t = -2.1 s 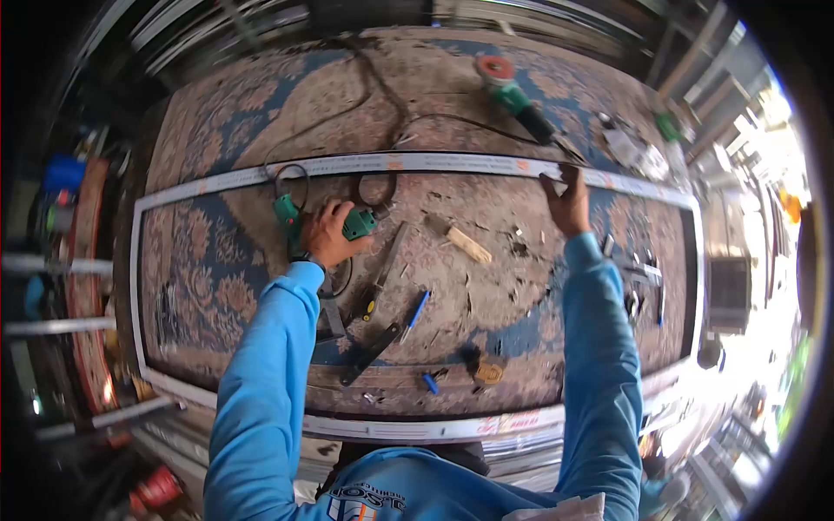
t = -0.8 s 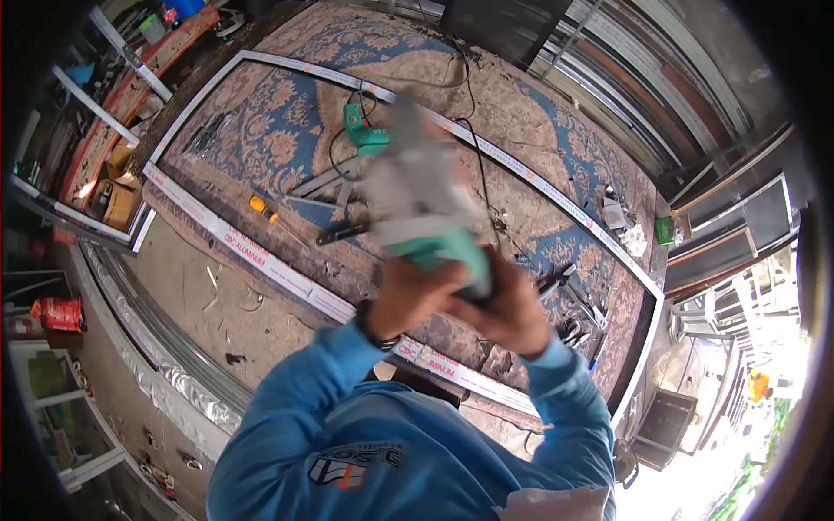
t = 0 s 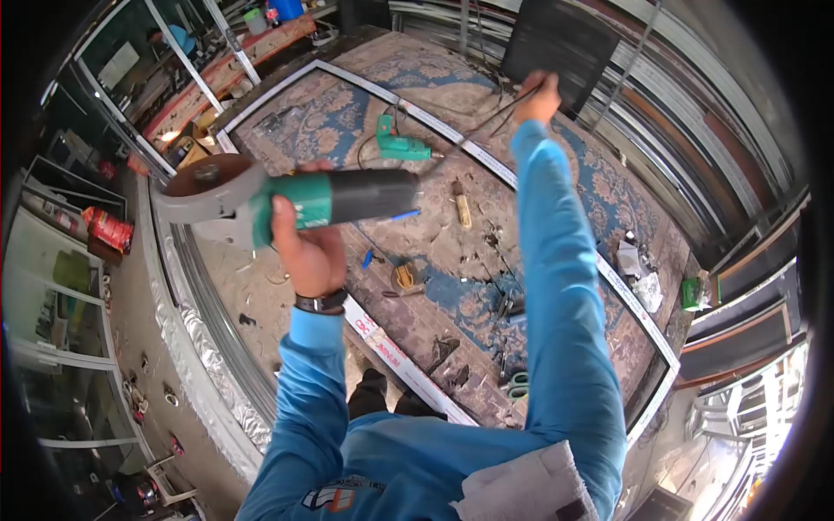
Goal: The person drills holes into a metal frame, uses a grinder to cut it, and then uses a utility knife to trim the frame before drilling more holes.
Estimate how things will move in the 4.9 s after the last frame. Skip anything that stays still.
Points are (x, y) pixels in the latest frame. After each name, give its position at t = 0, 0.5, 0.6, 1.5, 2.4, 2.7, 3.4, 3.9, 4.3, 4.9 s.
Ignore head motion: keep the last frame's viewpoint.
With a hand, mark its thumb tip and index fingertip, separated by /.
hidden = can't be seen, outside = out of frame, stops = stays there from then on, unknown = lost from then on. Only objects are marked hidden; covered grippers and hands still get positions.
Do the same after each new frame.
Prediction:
green angle grinder: (293, 201) (254, 305) (272, 323) (273, 296) (253, 326) (272, 311) (311, 276) (313, 269) stops
left hand: (270, 202)/(296, 171) (228, 309)/(262, 288) (245, 321)/(279, 310) (263, 296)/(285, 294) (253, 324)/(276, 322) (278, 309)/(293, 311) (302, 274)/(316, 278) stops
right hand: (534, 78)/(530, 80) (493, 326)/(483, 308) (411, 333)/(402, 307) (312, 283)/(327, 251) (306, 255)/(311, 248) (301, 359)/(310, 339) (319, 321)/(331, 295) (320, 316)/(331, 287) (319, 318)/(332, 288) (320, 318)/(333, 295)

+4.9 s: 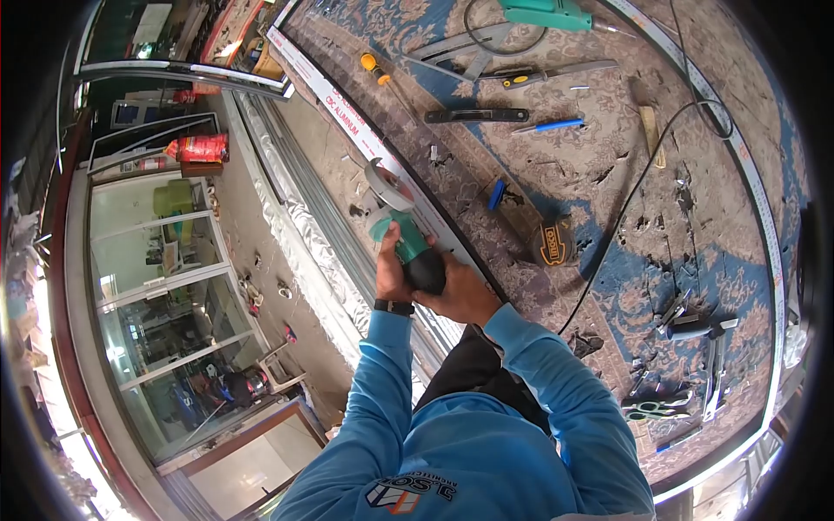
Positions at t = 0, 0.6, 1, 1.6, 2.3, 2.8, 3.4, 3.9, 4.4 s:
green angle grinder: (404, 232) (404, 231) (405, 231) (409, 238) (415, 247) (419, 253) (427, 264) (432, 272) (438, 283)
left hand: (390, 224)/(413, 225) (391, 222)/(414, 226) (393, 225)/(415, 228) (395, 229)/(417, 232) (402, 239)/(425, 242) (403, 245)/(427, 246) (412, 256)/(437, 258) (419, 265)/(442, 267) (426, 274)/(449, 276)
right hand: (417, 297)/(441, 250) (417, 297)/(440, 250) (417, 297)/(441, 248) (420, 302)/(444, 252) (426, 311)/(449, 256) (426, 319)/(455, 269) (434, 327)/(461, 287) (441, 336)/(467, 293) (448, 345)/(473, 297)

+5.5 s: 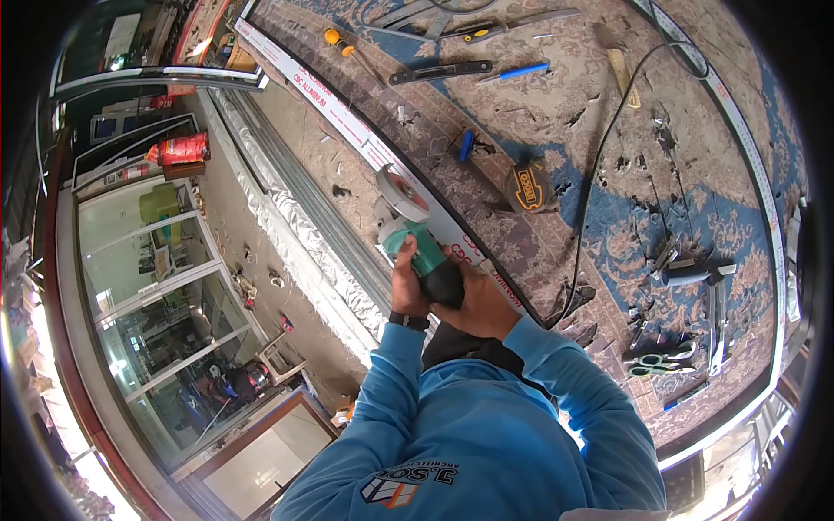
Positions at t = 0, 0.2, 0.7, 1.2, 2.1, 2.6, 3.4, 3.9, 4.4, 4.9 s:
green angle grinder: (417, 244) (399, 235) (364, 198) (367, 197) (368, 197) (372, 202) (380, 213) (387, 220) (393, 226) (400, 235)
left hand: (405, 237)/(429, 237) (384, 233)/(409, 224) (348, 192)/(375, 183) (351, 191)/(376, 183) (354, 190)/(378, 186) (358, 194)/(382, 190) (366, 203)/(390, 199) (371, 212)/(396, 207) (380, 218)/(405, 215) (384, 228)/(408, 221)
right hand: (434, 309)/(456, 257) (420, 304)/(440, 258) (382, 259)/(400, 213) (381, 258)/(403, 217) (383, 258)/(405, 216) (387, 263)/(409, 214) (396, 273)/(417, 226) (401, 281)/(425, 243) (405, 288)/(429, 241) (413, 295)/(437, 256)

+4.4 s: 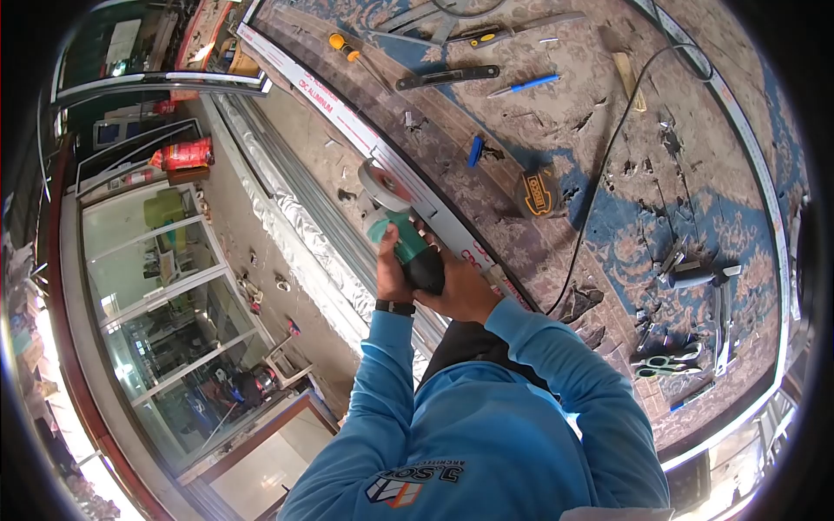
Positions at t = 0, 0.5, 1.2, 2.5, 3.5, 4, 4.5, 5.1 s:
green angle grinder: (403, 233) (410, 242) (418, 250) (419, 257) hidden hidden hidden hidden
thin aluminium strip: hidden hidden hidden hidden (408, 180) (408, 180) (403, 181) (376, 212)
left hand: (390, 225)/(414, 221) (394, 235)/(418, 227) (403, 243)/(425, 236) (405, 254)/(428, 243) (438, 281)/(426, 249) (460, 254)/(446, 222) (377, 168)/(367, 156) (336, 210)/(328, 205)
right hand: (416, 294)/(438, 247) (423, 301)/(446, 262) (432, 309)/(452, 260) (436, 324)/(456, 278) unknown

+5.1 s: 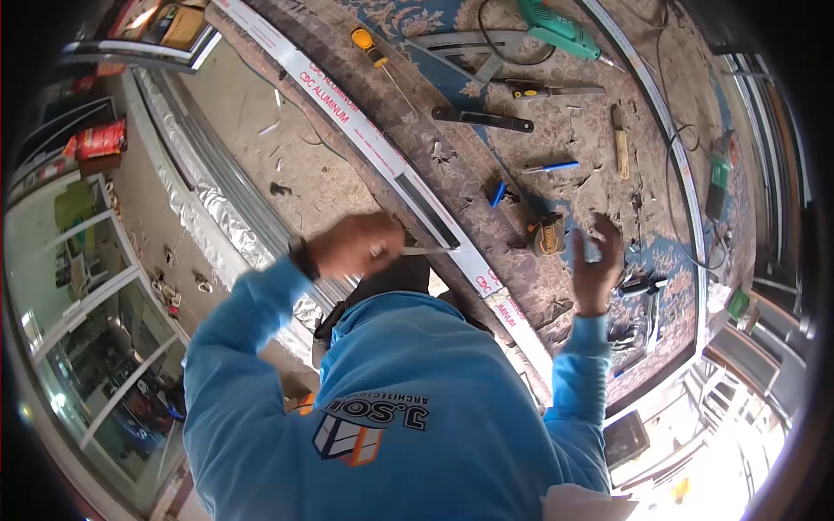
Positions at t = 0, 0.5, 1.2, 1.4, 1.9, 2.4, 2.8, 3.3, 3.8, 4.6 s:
metal file with yellow-black handle: (556, 91) (556, 91) (556, 91) (556, 91) (560, 91) (509, 111) (402, 181) (402, 177) (400, 173) (412, 217)
left hand: (392, 251)/(391, 248) (390, 260)/(394, 230) (366, 241)/(365, 222) (425, 105)/(438, 93) (531, 93)/(532, 81) (491, 114)/(513, 114) (374, 163)/(404, 184) (377, 160)/(406, 180) (380, 163)/(406, 179) (408, 130)/(422, 110)
right hand: (576, 232)/(597, 214) (499, 253)/(511, 236) (517, 299)/(533, 286) (481, 297)/(501, 280) (527, 280)/(537, 297) (525, 283)/(538, 300) (523, 281)/(536, 299) (524, 280)/(538, 298) (528, 283)/(539, 299) (413, 223)/(409, 230)

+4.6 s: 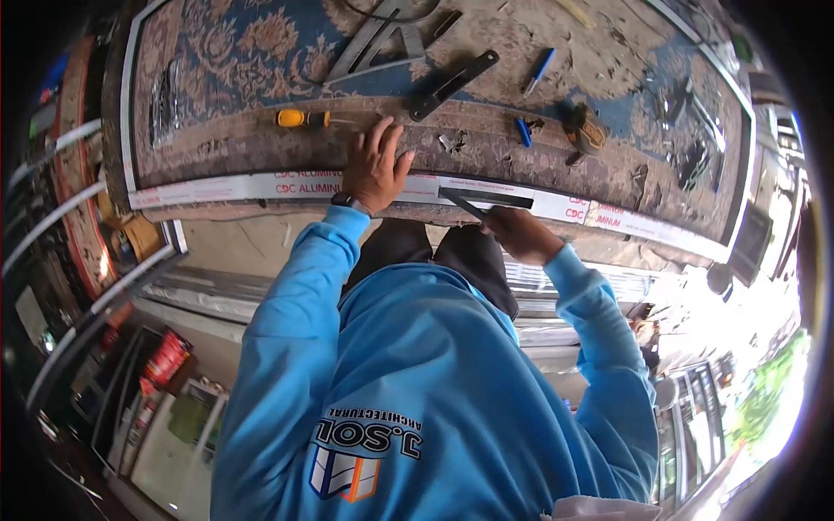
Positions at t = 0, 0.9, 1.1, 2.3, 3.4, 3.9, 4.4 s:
metal file with yellow-black handle: (474, 211) (473, 197) (461, 196) (470, 197) (555, 214) (537, 201) (529, 199)
left hand: (407, 152)/(401, 125) (394, 150)/(394, 126) (395, 149)/(394, 124) (392, 147)/(393, 122) (398, 147)/(379, 131) (390, 151)/(378, 133) (388, 152)/(379, 132)
right hand: (484, 221)/(484, 226) (483, 205)/(488, 208) (472, 202)/(479, 206) (482, 203)/(482, 205) (581, 229)/(561, 217) (573, 218)/(540, 203) (568, 221)/(537, 206)

